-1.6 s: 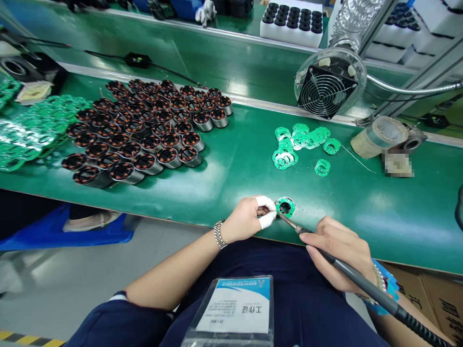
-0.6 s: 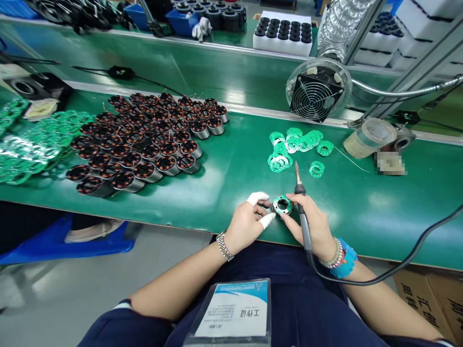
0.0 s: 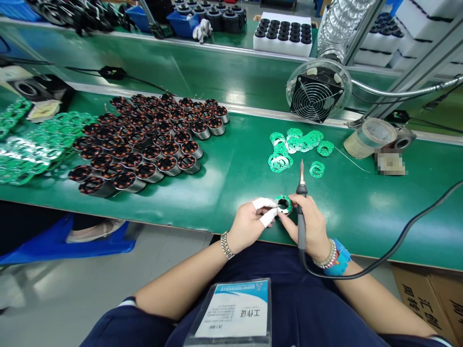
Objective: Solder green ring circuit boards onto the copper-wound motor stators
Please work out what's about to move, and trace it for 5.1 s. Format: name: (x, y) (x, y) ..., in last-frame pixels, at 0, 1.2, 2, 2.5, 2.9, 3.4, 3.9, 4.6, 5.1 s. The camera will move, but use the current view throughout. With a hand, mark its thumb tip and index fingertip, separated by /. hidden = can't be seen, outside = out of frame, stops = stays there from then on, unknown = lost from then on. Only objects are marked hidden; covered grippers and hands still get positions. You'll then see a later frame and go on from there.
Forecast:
soldering iron: (301, 218) (333, 245) (366, 224) (372, 177) (330, 180) (327, 178) (325, 216) (301, 229) (306, 229)
motor stator with green ring board: (284, 205) (281, 204) (283, 203) (294, 157) (274, 75) (225, 85) stops
copper-wound motor stator: (188, 164) (188, 164) (188, 164) (188, 164) (188, 164) (188, 164) (217, 185) (264, 219) (269, 226)
green ring circuit board: (317, 170) (317, 170) (317, 170) (317, 170) (318, 169) (317, 169) (306, 204) (287, 220) (288, 215)
left hand: (278, 215)/(278, 212) (277, 213)/(273, 212) (277, 213)/(272, 212) (279, 184)/(280, 157) (269, 96)/(257, 79) (297, 157)/(291, 138) (225, 170)/(216, 150) (265, 238)/(267, 204) (274, 240)/(276, 219)
right hand: (285, 214)/(287, 200) (311, 235)/(300, 228) (342, 215)/(339, 204) (359, 162)/(359, 154) (320, 178)/(318, 168) (319, 176)/(315, 169) (311, 212)/(307, 200) (289, 226)/(284, 218) (292, 225)/(287, 218)

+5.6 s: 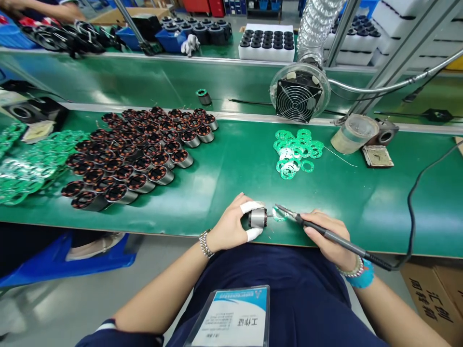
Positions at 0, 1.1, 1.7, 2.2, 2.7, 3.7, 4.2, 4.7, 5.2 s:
soldering iron: (322, 230) (323, 230) (310, 225) (312, 217) (284, 212) (282, 216) (288, 217) (288, 218) (319, 234)
copper-wound motor stator: (258, 218) (258, 217) (262, 217) (269, 214) (267, 215) (264, 216) (266, 215) stops
green ring circuit board: (279, 212) (280, 212) (290, 215) (290, 218) (271, 212) (269, 215) (271, 213) stops
left hand: (260, 229)/(265, 208) (262, 228)/(265, 208) (267, 230)/(267, 207) (273, 226)/(270, 205) (264, 221)/(265, 208) (267, 214)/(263, 214) (265, 211)/(262, 209) (262, 216)/(261, 214) (262, 214)/(261, 214)
right hand: (307, 227)/(300, 219) (306, 228)/(300, 222) (303, 222)/(293, 215) (288, 230)/(290, 206) (264, 226)/(261, 202) (271, 211)/(260, 208) (272, 218)/(268, 206) (273, 219)/(268, 206) (301, 230)/(290, 222)

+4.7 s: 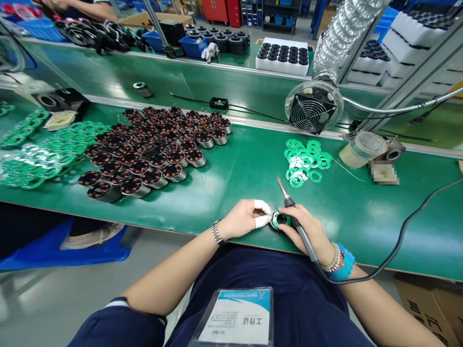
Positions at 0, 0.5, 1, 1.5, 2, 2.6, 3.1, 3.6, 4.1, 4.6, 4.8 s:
soldering iron: (298, 227) (330, 245) (331, 242) (329, 241) (303, 223) (299, 227) (309, 230) (326, 254) (313, 234) (302, 232) (301, 233)
left hand: (272, 222)/(271, 220) (272, 220)/(270, 220) (271, 221)/(270, 220) (272, 220)/(270, 218) (271, 220)/(269, 215) (280, 228)/(272, 225) (278, 224)/(271, 225) (274, 227)/(270, 225) (275, 227)/(270, 225) (272, 232)/(275, 231) (276, 233)/(279, 229)
right hand: (283, 226)/(280, 213) (312, 239)/(302, 230) (310, 235)/(302, 230) (309, 235)/(301, 228) (284, 227)/(280, 209) (284, 222)/(280, 214) (291, 225)/(285, 220) (307, 248)/(297, 241) (297, 234)/(289, 224) (283, 232)/(284, 214) (282, 231)/(284, 214)

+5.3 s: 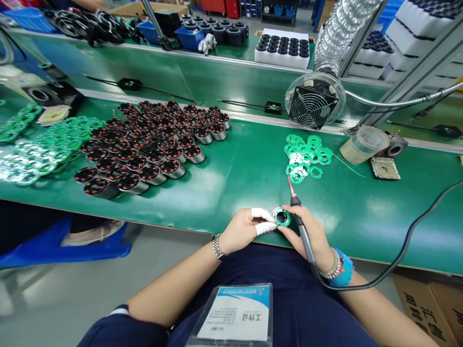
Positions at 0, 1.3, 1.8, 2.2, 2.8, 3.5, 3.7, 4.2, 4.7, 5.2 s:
soldering iron: (302, 229) (328, 257) (328, 257) (337, 251) (330, 233) (400, 174) (381, 176) (319, 182) (310, 196) (304, 228)
copper-wound motor stator: (281, 219) (279, 217) (279, 217) (279, 218) (278, 218) (279, 189) (268, 118) (252, 100) stops
green ring circuit board: (281, 217) (279, 215) (280, 215) (279, 216) (279, 217) (281, 187) (269, 117) (252, 96) stops
copper-wound motor stator: (217, 132) (217, 132) (217, 132) (217, 132) (217, 132) (217, 132) (217, 132) (218, 131) (218, 131) (258, 213)
green ring circuit board: hidden hidden hidden hidden hidden hidden hidden (298, 177) (298, 184) (290, 221)
left hand: (277, 227)/(274, 226) (271, 222)/(271, 224) (272, 222)/(270, 224) (272, 223)/(270, 225) (272, 223)/(270, 224) (278, 198)/(282, 173) (271, 133)/(266, 111) (253, 121)/(249, 100) (225, 134)/(223, 131) (263, 226)/(261, 198)
right hand: (282, 227)/(284, 210) (308, 248)/(297, 239) (308, 248)/(297, 238) (319, 244)/(310, 236) (310, 226)/(303, 220) (381, 159)/(383, 151) (368, 166)/(366, 160) (309, 180)/(305, 170) (299, 192)/(295, 183) (292, 227)/(289, 213)

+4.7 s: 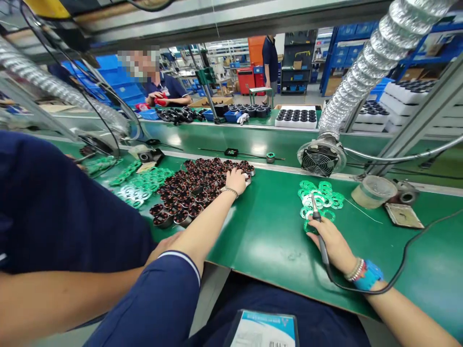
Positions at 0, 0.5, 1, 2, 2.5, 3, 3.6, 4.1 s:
soldering iron: (320, 239) (317, 272) (318, 272) (347, 291) (347, 289) (325, 279) (328, 268) (303, 263)
copper-wound motor stator: (245, 178) (273, 253) (279, 265) (280, 260) (280, 261) (279, 258) (289, 259) (289, 260)
green ring circuit board: (310, 227) (304, 264) (300, 262) (303, 260) (303, 260) (304, 262) (305, 259) (290, 258)
left hand: (250, 182)/(248, 179) (277, 266)/(276, 238) (285, 280)/(285, 256) (282, 268)/(288, 252) (282, 268)/(289, 252) (285, 269)/(287, 250) (288, 271)/(288, 250) (281, 260)/(282, 259)
right hand: (310, 234)/(306, 225) (304, 270)/(301, 255) (304, 268)/(302, 256) (327, 281)/(320, 275) (329, 282)/(323, 275) (317, 273)/(307, 263) (301, 269)/(307, 246) (286, 270)/(287, 248)

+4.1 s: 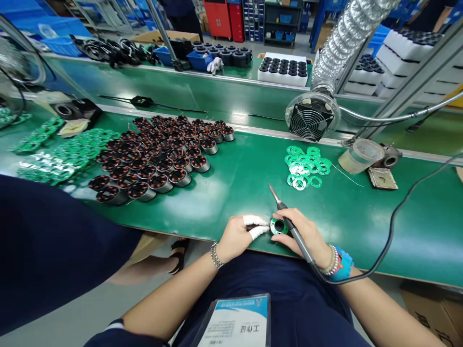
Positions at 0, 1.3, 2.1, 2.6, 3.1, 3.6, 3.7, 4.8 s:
soldering iron: (293, 229) (319, 241) (324, 247) (301, 229) (307, 232) (308, 233) stops
copper-wound motor stator: (277, 227) (279, 227) (278, 227) (280, 226) (287, 227) stops
green ring circuit board: (279, 226) (280, 225) (279, 225) (281, 224) (288, 225) stops
left hand: (269, 229)/(270, 227) (275, 228)/(269, 225) (274, 226)/(268, 224) (271, 226)/(270, 221) (276, 235)/(277, 234) (281, 223)/(280, 221) (284, 222)/(281, 217) (287, 227)/(280, 227)
right hand: (274, 238)/(276, 216) (298, 233)/(292, 225) (306, 241)/(297, 235) (284, 233)/(278, 218) (288, 234)/(290, 217) (289, 235)/(291, 217) (288, 235)/(291, 217) (296, 226)/(290, 222)

